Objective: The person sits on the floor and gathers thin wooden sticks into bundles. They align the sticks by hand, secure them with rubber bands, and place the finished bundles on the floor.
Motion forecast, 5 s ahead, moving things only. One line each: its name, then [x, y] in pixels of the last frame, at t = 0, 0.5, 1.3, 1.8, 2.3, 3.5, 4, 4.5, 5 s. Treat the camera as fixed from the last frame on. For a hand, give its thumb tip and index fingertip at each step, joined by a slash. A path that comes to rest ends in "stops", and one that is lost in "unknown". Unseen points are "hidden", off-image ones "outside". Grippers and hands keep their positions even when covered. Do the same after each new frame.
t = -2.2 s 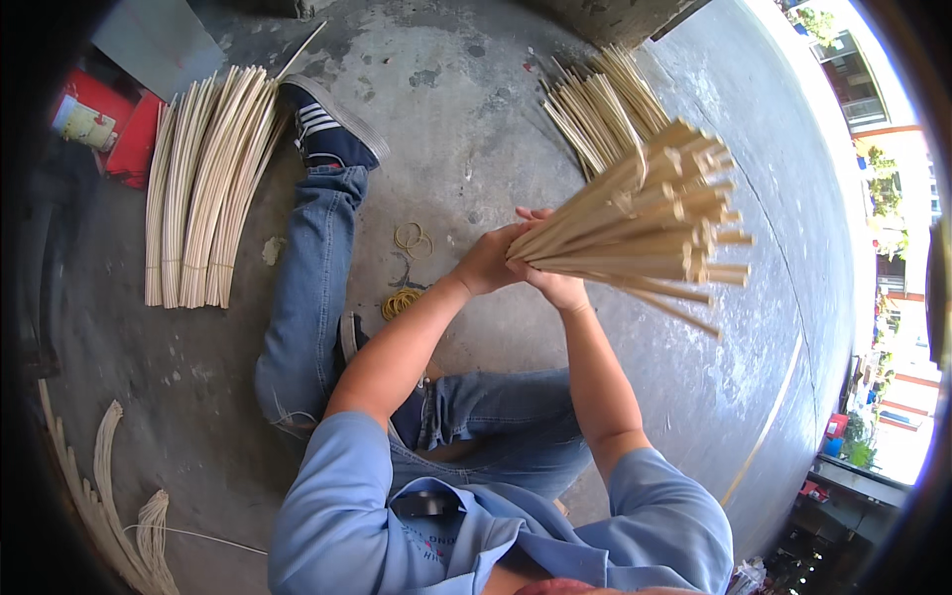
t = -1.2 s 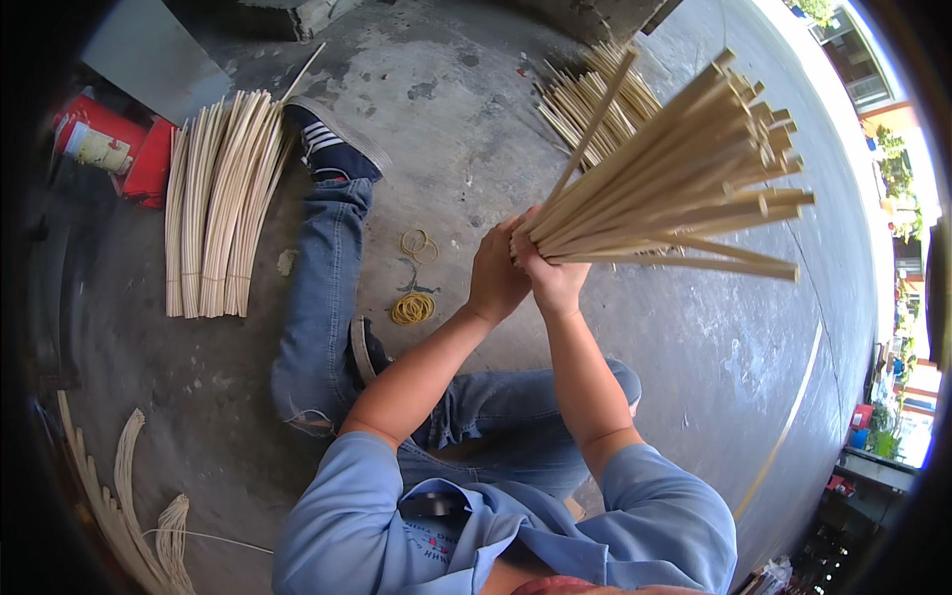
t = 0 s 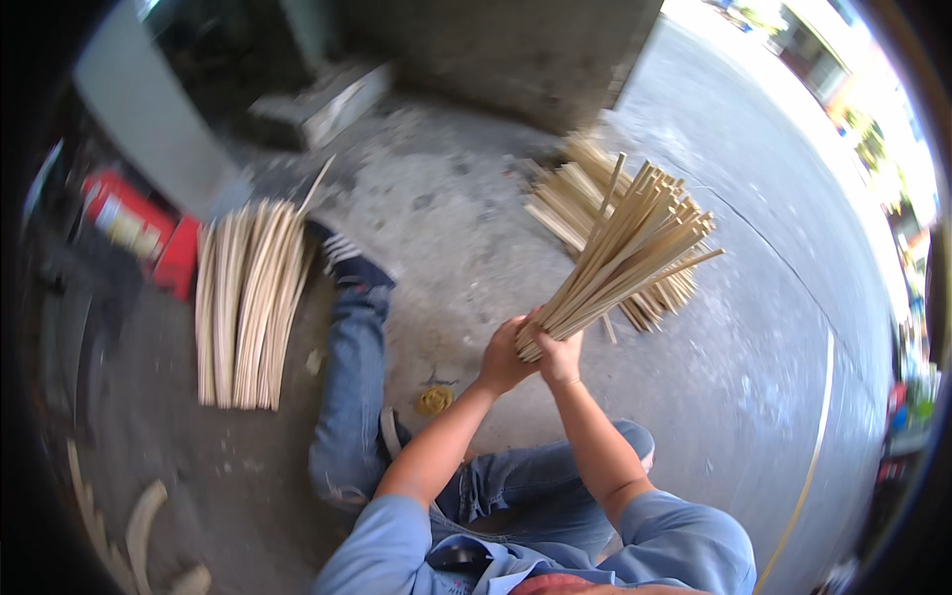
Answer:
bundle of wooden sticks: [613, 260] [641, 348] [616, 454] [631, 495] [655, 457] [626, 410] [635, 416] [631, 418] [639, 398]
yellow rubber band: hidden hidden hidden hidden hidden [450, 368] [506, 408] [534, 434] hidden
left hand: [547, 352]/[529, 314] [550, 416]/[543, 382] [551, 423]/[560, 409] [568, 453]/[571, 443] [603, 425]/[617, 401] [453, 356]/[453, 350] [510, 428]/[513, 363] [549, 467]/[556, 370] [571, 443]/[547, 369]
right hand: [525, 328]/[532, 313] [570, 382]/[569, 369] [554, 455]/[544, 450] [562, 486]/[558, 479] [619, 453]/[617, 428] [599, 423]/[598, 395] [592, 432]/[589, 404] [582, 428]/[581, 406] [606, 405]/[611, 386]

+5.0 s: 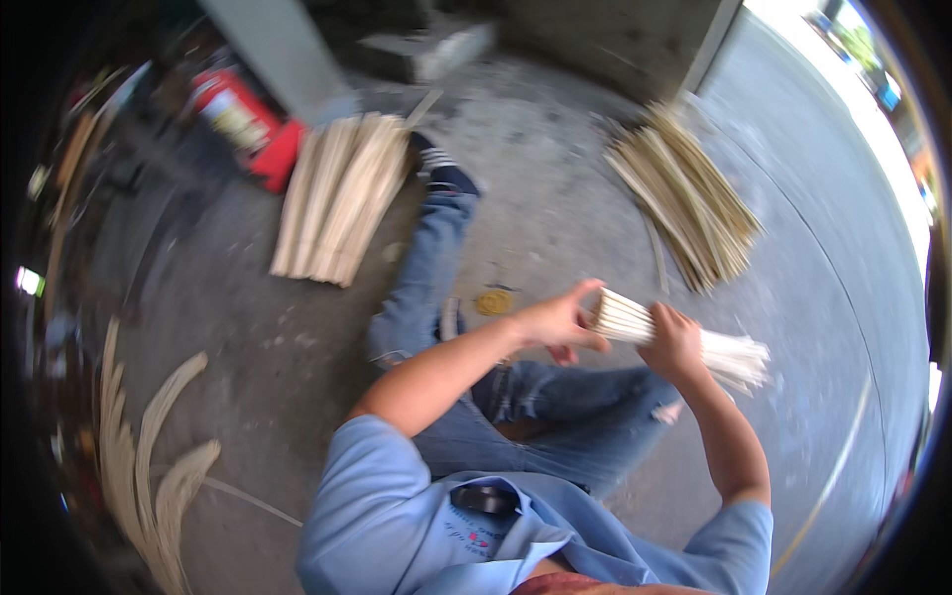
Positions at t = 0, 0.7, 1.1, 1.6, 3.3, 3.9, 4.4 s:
bundle of wooden sticks: [677, 338] [680, 296] [702, 335] [715, 338] [707, 375] [661, 324] [680, 298]
yellow rubber band: hidden hidden [627, 305] [653, 289] hidden [635, 311] hidden
left hand: [608, 350]/[601, 286] [601, 375]/[584, 377] [514, 333]/[536, 307] [627, 287]/[641, 242] [640, 313]/[637, 331] [577, 223]/[624, 258] [644, 354]/[637, 348]
right hand: [647, 338]/[654, 318] [675, 307]/[689, 280] [680, 325]/[696, 305] [687, 348]/[710, 306] [656, 373]/[662, 343] [650, 345]/[661, 315] [658, 315]/[671, 288]

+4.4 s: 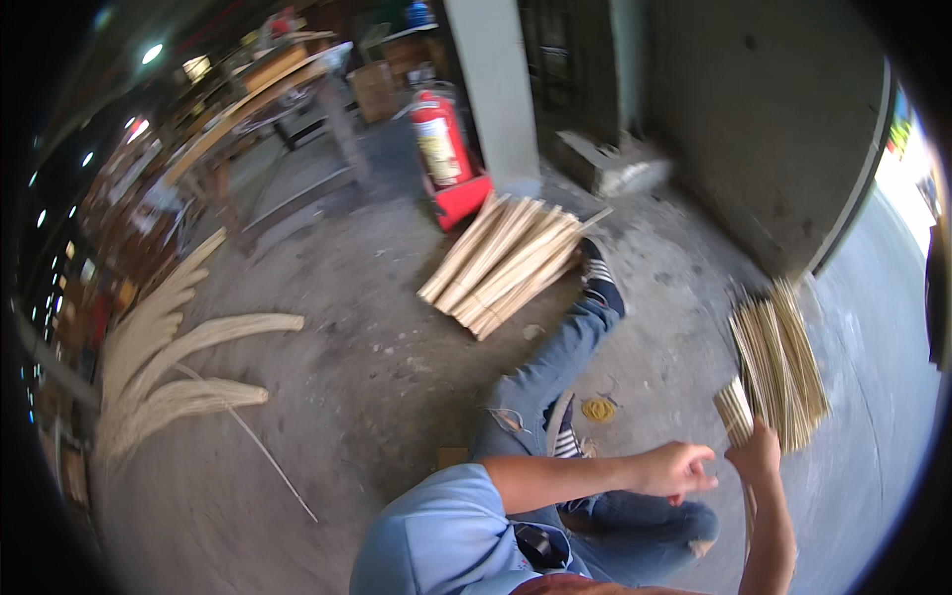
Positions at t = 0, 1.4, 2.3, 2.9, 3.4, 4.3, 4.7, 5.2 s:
bundle of wooden sticks: [747, 443] [754, 455] [744, 461] [679, 419] [689, 367] [724, 408] [626, 288] [478, 234]
yellow rubber band: hidden [712, 434] [729, 404] hidden hidden hidden hidden hidden
left hand: [713, 471]/[705, 470] [651, 347]/[721, 339] [691, 418]/[684, 376] [627, 376]/[625, 362] [580, 444]/[582, 418] [606, 467]/[613, 437] [557, 375]/[550, 344] [456, 286]/[443, 255]
right hand: [725, 454]/[742, 434] [728, 457]/[745, 433] [723, 457]/[733, 434] [654, 434]/[662, 412] [599, 433]/[594, 415] [633, 446]/[633, 433] [568, 394]/[558, 363] [688, 445]/[708, 424]

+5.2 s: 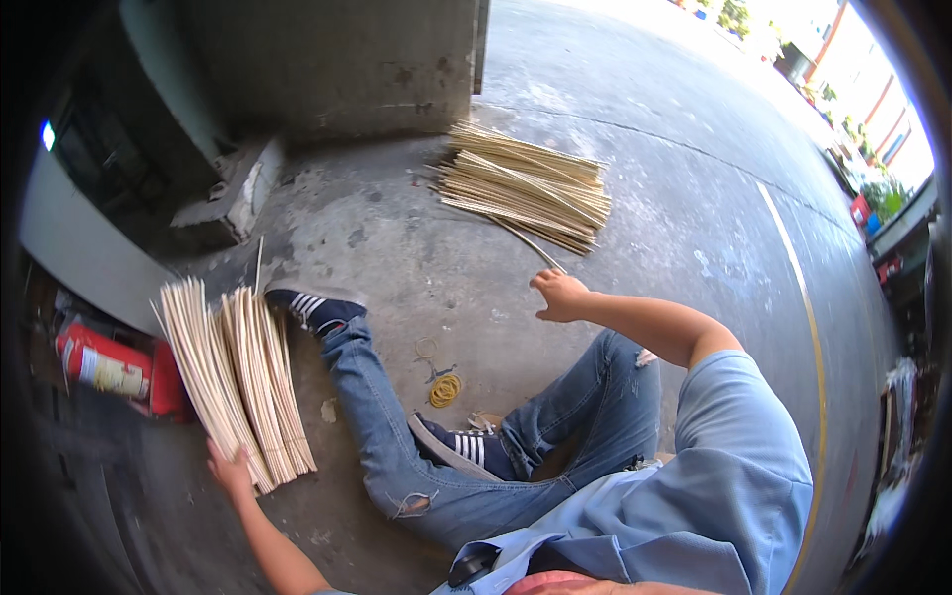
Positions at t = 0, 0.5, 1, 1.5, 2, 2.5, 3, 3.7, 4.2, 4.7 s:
bundle of wooden sticks: [205, 379] [227, 388] stops
bunch of loose wooden sticks: [513, 208] [513, 208] [513, 208] [513, 208] [511, 210] [512, 211] [504, 238] [521, 289] [510, 298] [509, 334]
left hand: [244, 443]/[208, 433] [327, 365]/[321, 356] [452, 329]/[450, 321] [449, 335]/[447, 330] [454, 337]/[451, 332] [474, 339]/[471, 334] [492, 343]/[489, 338] [496, 398]/[496, 393] [522, 292]/[472, 233] [553, 344]/[515, 299]
right hand: [540, 319]/[533, 288] [509, 233]/[522, 210] [519, 194]/[535, 173] [504, 203]/[528, 191] [506, 198]/[530, 184] [506, 199]/[532, 197] [508, 256]/[514, 240] [532, 297]/[529, 285] [500, 334]/[500, 283] [527, 365]/[518, 322]

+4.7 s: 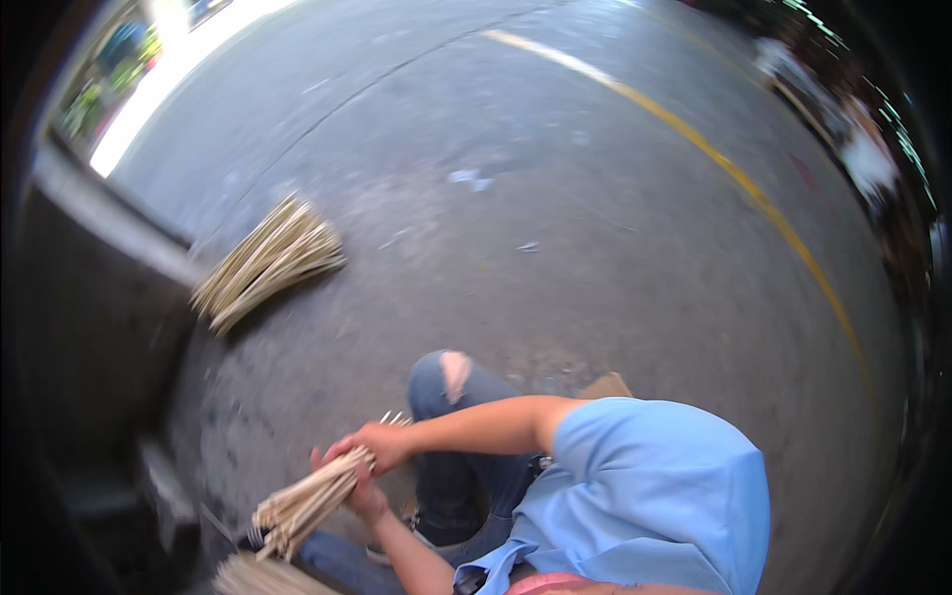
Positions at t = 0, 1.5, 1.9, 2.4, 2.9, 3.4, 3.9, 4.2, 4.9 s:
bunch of loose wooden sticks: [324, 488] [343, 509] [323, 502] [320, 527] [323, 529] [292, 488] [306, 491] [317, 507] [325, 493]
pile of tied stick bundles: [271, 262] [255, 274] [276, 306] [283, 302] stops
few thin wooden sticks: hidden [233, 242] [271, 272] [270, 236] [306, 393] hidden hidden hidden hidden
left hand: [352, 465]/[304, 452] [323, 507]/[322, 507] [313, 493]/[310, 493] [308, 518]/[304, 516] [308, 522]/[304, 521] [318, 491]/[311, 490] [330, 492]/[320, 494] [338, 491]/[329, 489] [351, 484]/[340, 482]
right hand: [362, 482]/[323, 464] [247, 237]/[249, 222] [293, 277]/[287, 266] [283, 245]/[289, 245] [321, 396]/[324, 391] [329, 463]/[315, 460] [345, 460]/[323, 455] [392, 427]/[370, 411] [549, 462]/[541, 444]

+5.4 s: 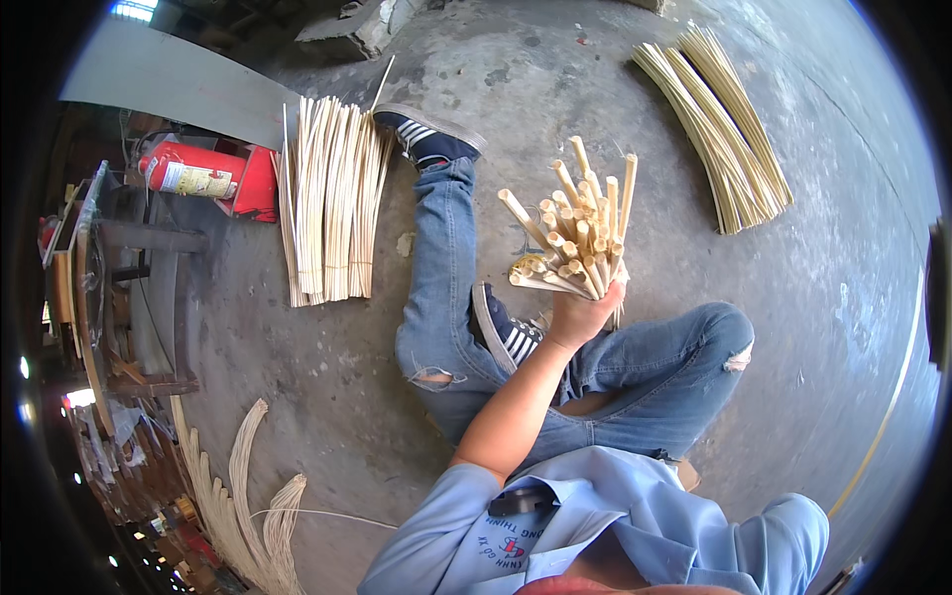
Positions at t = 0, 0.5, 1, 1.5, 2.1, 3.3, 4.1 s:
bunch of loose wooden sticks: [583, 245] [556, 241] [545, 248] [548, 252] [575, 248] [593, 265] [598, 256]
left hand: [614, 278]/[616, 265] [612, 276]/[611, 257] [611, 272]/[608, 260] [606, 262]/[601, 247] [621, 272]/[615, 248] [607, 317]/[608, 292] [612, 312]/[611, 291]
right hand: [624, 505]/[625, 489] [609, 524]/[605, 511] [625, 508]/[621, 495] [664, 426]/[662, 404] [577, 291]/[576, 244] [613, 256]/[609, 262] [622, 256]/[609, 253]

